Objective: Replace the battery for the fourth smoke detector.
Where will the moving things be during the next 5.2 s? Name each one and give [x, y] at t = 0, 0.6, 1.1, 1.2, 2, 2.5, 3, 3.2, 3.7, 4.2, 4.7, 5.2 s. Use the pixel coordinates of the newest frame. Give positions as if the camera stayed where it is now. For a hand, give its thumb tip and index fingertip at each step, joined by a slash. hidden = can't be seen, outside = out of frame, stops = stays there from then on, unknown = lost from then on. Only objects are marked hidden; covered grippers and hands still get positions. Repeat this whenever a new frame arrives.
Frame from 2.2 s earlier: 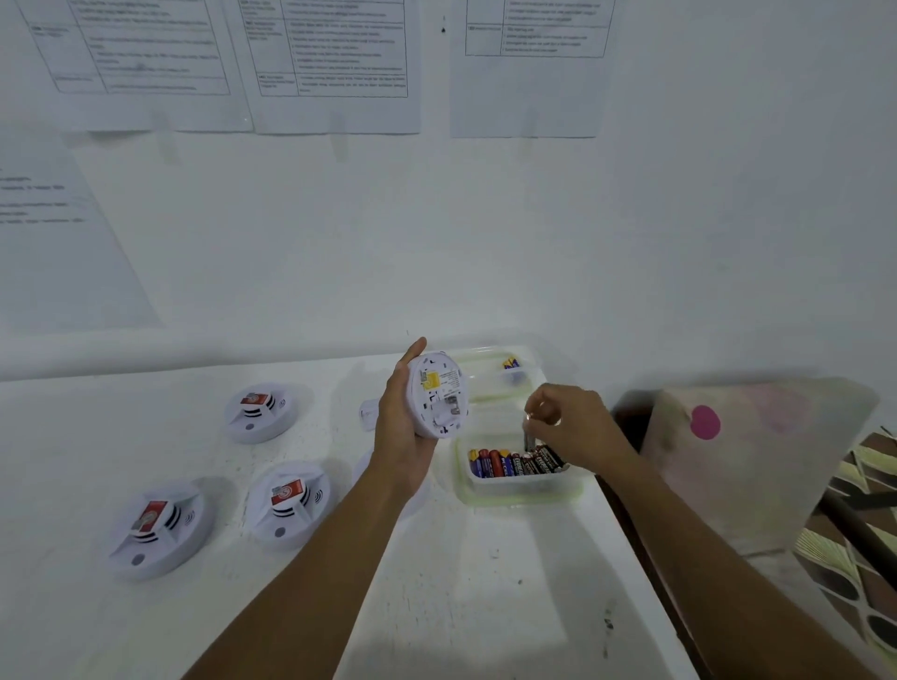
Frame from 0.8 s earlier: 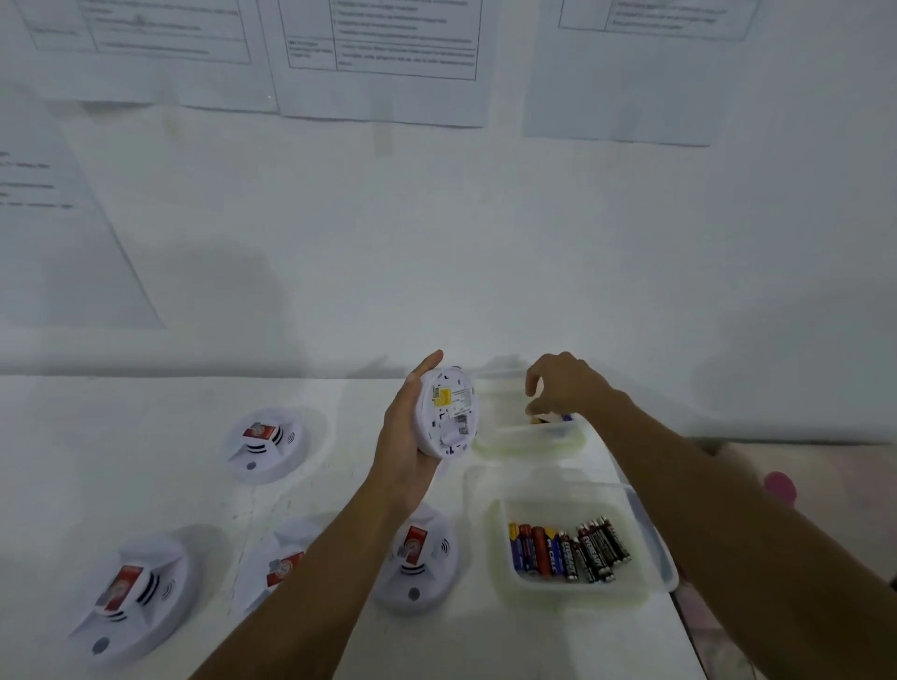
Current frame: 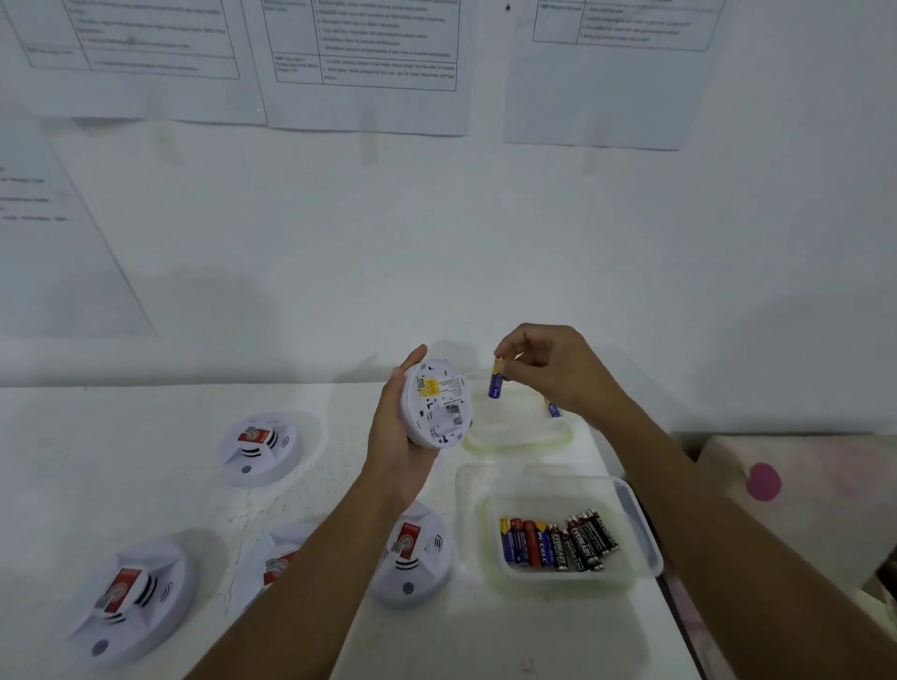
white round smoke detector: [437, 404] [435, 408] [437, 402] [433, 402] [415, 402] [415, 403] [413, 431] [410, 429] [365, 428] [308, 419] [335, 420] [363, 440]
blue and yellow AA battery: [496, 379] [448, 431] [446, 425] [441, 426] [424, 424] [423, 426] hidden hidden hidden [316, 444] [345, 442] hidden
blue and yellow AA battery: [552, 408] [552, 408] hidden hidden hidden [467, 379] [421, 450] [417, 451] [370, 443] [306, 433] [337, 432] hidden
white smoke detector back plate: [399, 476] [399, 476] [399, 476] [399, 476] [399, 476] [399, 476] [399, 476] [399, 476] [399, 476] [387, 460] [415, 406] [374, 432]
left hand: [409, 370]/[430, 350] [399, 376]/[427, 352] [400, 370]/[428, 348] [399, 370]/[426, 349] [384, 372]/[409, 352] [385, 373]/[408, 352] [386, 392]/[412, 368] [374, 390]/[406, 365] [328, 392]/[359, 365] [266, 389]/[298, 366] [297, 388]/[323, 371] [338, 397]/[373, 397]
right hand: [502, 368]/[501, 364] [471, 430]/[465, 419] [518, 387]/[516, 381] [523, 395]/[519, 388] [494, 424]/[490, 409] [468, 381]/[466, 360] [413, 450]/[422, 413] [400, 448]/[445, 381] [348, 447]/[420, 363] [401, 481]/[378, 421] [411, 394]/[415, 370] [367, 430]/[378, 407]

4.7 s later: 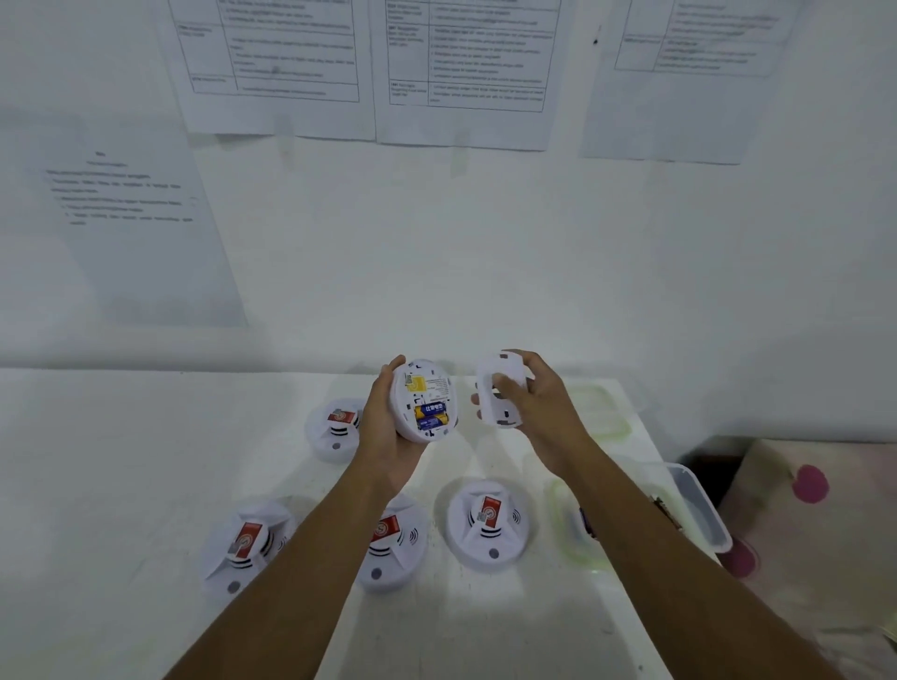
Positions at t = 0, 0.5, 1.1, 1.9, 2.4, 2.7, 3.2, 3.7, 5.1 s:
white round smoke detector: [423, 401] [466, 413] [466, 419] [507, 408] [499, 413] [504, 415] [509, 416] [507, 414] [497, 413]
white smoke detector back plate: [502, 388] [473, 403] [468, 410] hidden hidden hidden hidden hidden hidden
left hand: [394, 370]/[411, 358] [442, 375]/[477, 374] [433, 379]/[449, 366] [482, 384]/[476, 361] [478, 414]/[475, 376] [490, 427]/[484, 383] [498, 428]/[491, 384] [495, 418]/[489, 381] [481, 414]/[485, 381]
right hand: [496, 378]/[498, 358] [467, 405]/[473, 387] [462, 422]/[467, 401] [529, 403]/[530, 375] [498, 443]/[512, 387] [502, 437]/[522, 389] [506, 440]/[530, 391] [501, 437]/[525, 389] [517, 422]/[516, 391]

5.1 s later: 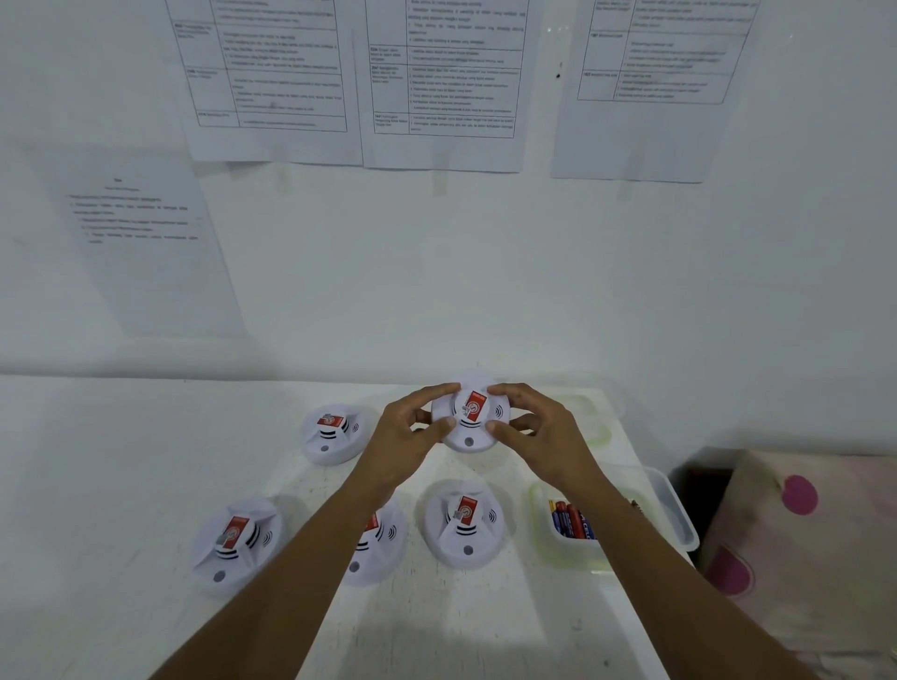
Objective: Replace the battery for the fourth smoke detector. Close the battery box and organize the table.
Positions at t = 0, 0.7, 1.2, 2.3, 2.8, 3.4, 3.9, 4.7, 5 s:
white round smoke detector: [469, 414] [465, 407] [463, 406] [456, 412] [446, 437] stops
large clear box of batteries: [591, 515] [591, 515] [591, 515] [591, 515] [591, 515] [591, 515] [591, 515] [578, 502] [568, 502]
large clear green-rimmed lid: [584, 543] [584, 543] [584, 543] [584, 543] [584, 543] [584, 543] [584, 543] [584, 543] [609, 537]
left hand: [455, 415]/[459, 383] [449, 410]/[456, 380] [450, 411]/[453, 382] [446, 424]/[442, 386] [434, 440]/[428, 413] [436, 417]/[427, 390] [584, 484]/[562, 440] [598, 541]/[531, 431] [588, 540]/[521, 429]
right hand: [488, 422]/[488, 393] [483, 415]/[483, 388] [477, 420]/[480, 386] [470, 428]/[472, 394] [454, 449]/[456, 422] [482, 419]/[476, 398] [670, 494]/[669, 463] [644, 518]/[655, 489] [665, 526]/[672, 492]

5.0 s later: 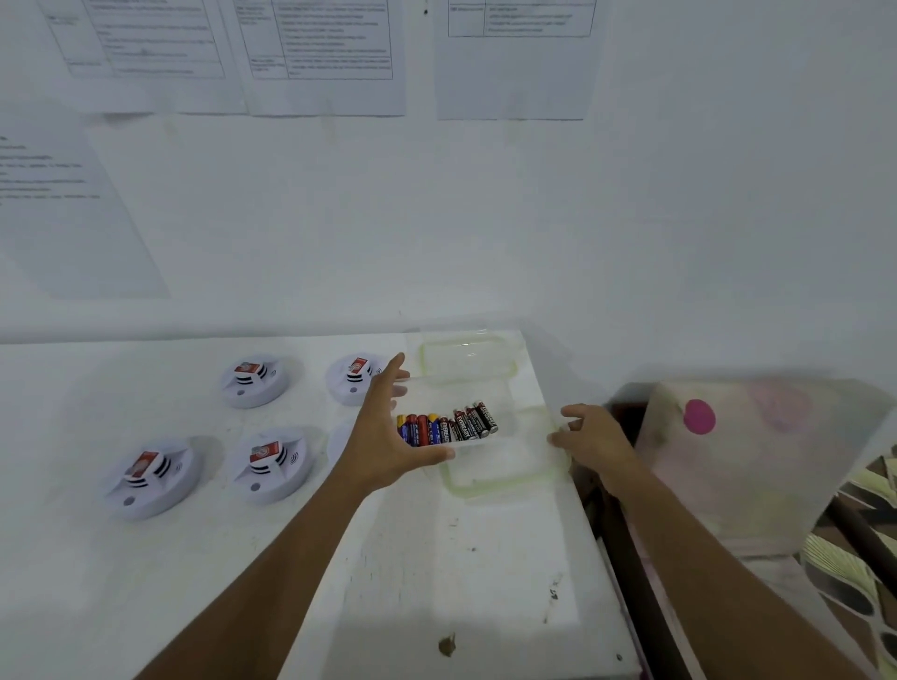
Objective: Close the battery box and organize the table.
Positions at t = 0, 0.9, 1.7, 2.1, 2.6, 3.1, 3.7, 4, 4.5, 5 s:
large clear box of batteries: [448, 421] [486, 445] [480, 446] stops
large clear green-rimmed lid: [502, 454] [512, 383] [481, 430] stops
left hand: [456, 448]/[405, 358] [475, 450]/[417, 360] [409, 424]/[420, 418] [420, 427]/[409, 409] [423, 420]/[408, 406] [470, 457]/[445, 382] [466, 472]/[436, 383] [474, 481]/[444, 378] [478, 467]/[441, 370] [453, 345]/[413, 312]
right hand: [547, 441]/[562, 413] [571, 362]/[599, 334] [559, 425]/[545, 413] [541, 428]/[540, 415] [541, 423]/[543, 412] [504, 461]/[513, 385] [502, 473]/[511, 378] [496, 482]/[500, 375] [497, 439]/[505, 369] [511, 337]/[518, 326]

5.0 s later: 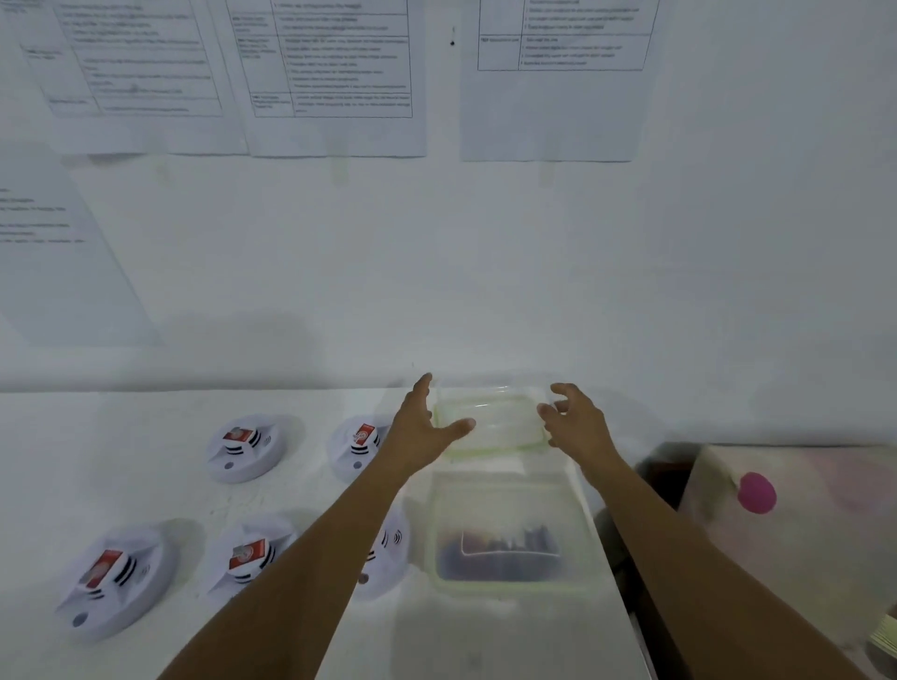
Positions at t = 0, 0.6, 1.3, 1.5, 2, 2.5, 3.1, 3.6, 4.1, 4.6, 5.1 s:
small clear plastic box: [489, 418] [477, 390] [433, 379] [442, 378] [480, 412] [476, 418] [476, 418] [476, 418] [476, 418] [476, 418] [487, 413]
small clear green-rimmed lid: [489, 426] [486, 420] [516, 422] [566, 385] [522, 378] [478, 369] [473, 355] [478, 403] [486, 413] stops
left hand: [474, 418]/[428, 373] [461, 429]/[423, 360] [426, 422]/[383, 352] [435, 422]/[393, 353] [467, 451]/[420, 374] [404, 379]/[403, 362] [397, 371]/[404, 355] [426, 410]/[415, 395] [428, 406]/[425, 395] [480, 448]/[456, 373] [483, 452]/[460, 378]
right hand: [541, 405]/[548, 389] [544, 393]/[536, 395] [560, 416]/[583, 375] [607, 350]/[634, 311] [581, 360]/[601, 338] [535, 370]/[543, 353] [553, 363]/[543, 358] [533, 399]/[528, 382] [542, 415]/[541, 393] [507, 457]/[509, 375] [499, 454]/[508, 365]

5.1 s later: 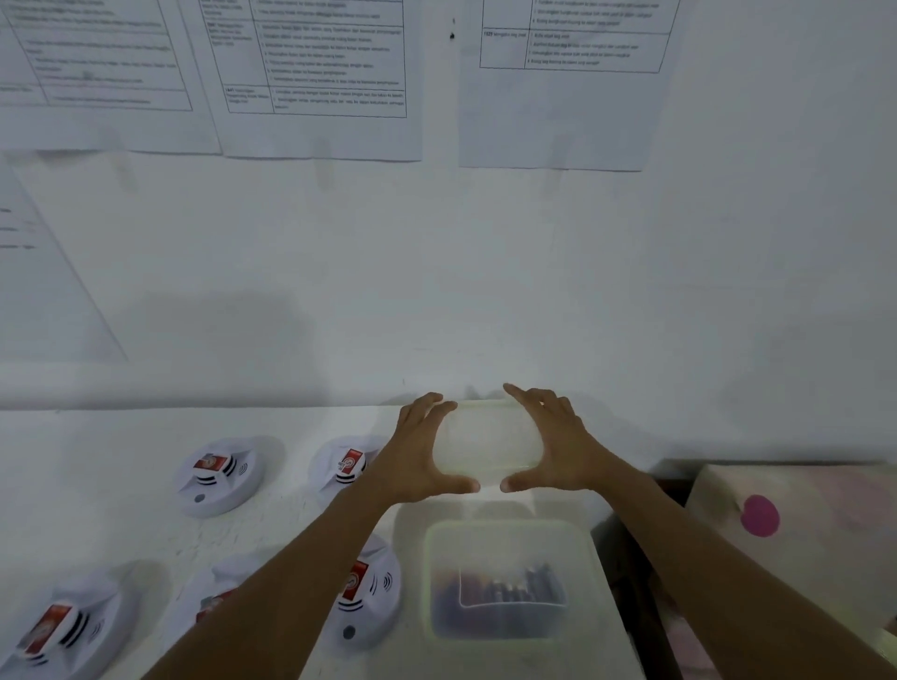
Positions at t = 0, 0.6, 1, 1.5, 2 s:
small clear green-rimmed lid: [488, 436] [486, 434] [485, 427] [487, 418] [487, 418]
left hand: [480, 484]/[454, 401] [483, 480]/[456, 400] [457, 463]/[430, 409] [465, 463]/[437, 411] [495, 659]/[444, 550]
right hand: [497, 486]/[507, 387] [494, 485]/[517, 399] [509, 452]/[533, 407] [549, 442]/[558, 417] [548, 650]/[561, 566]

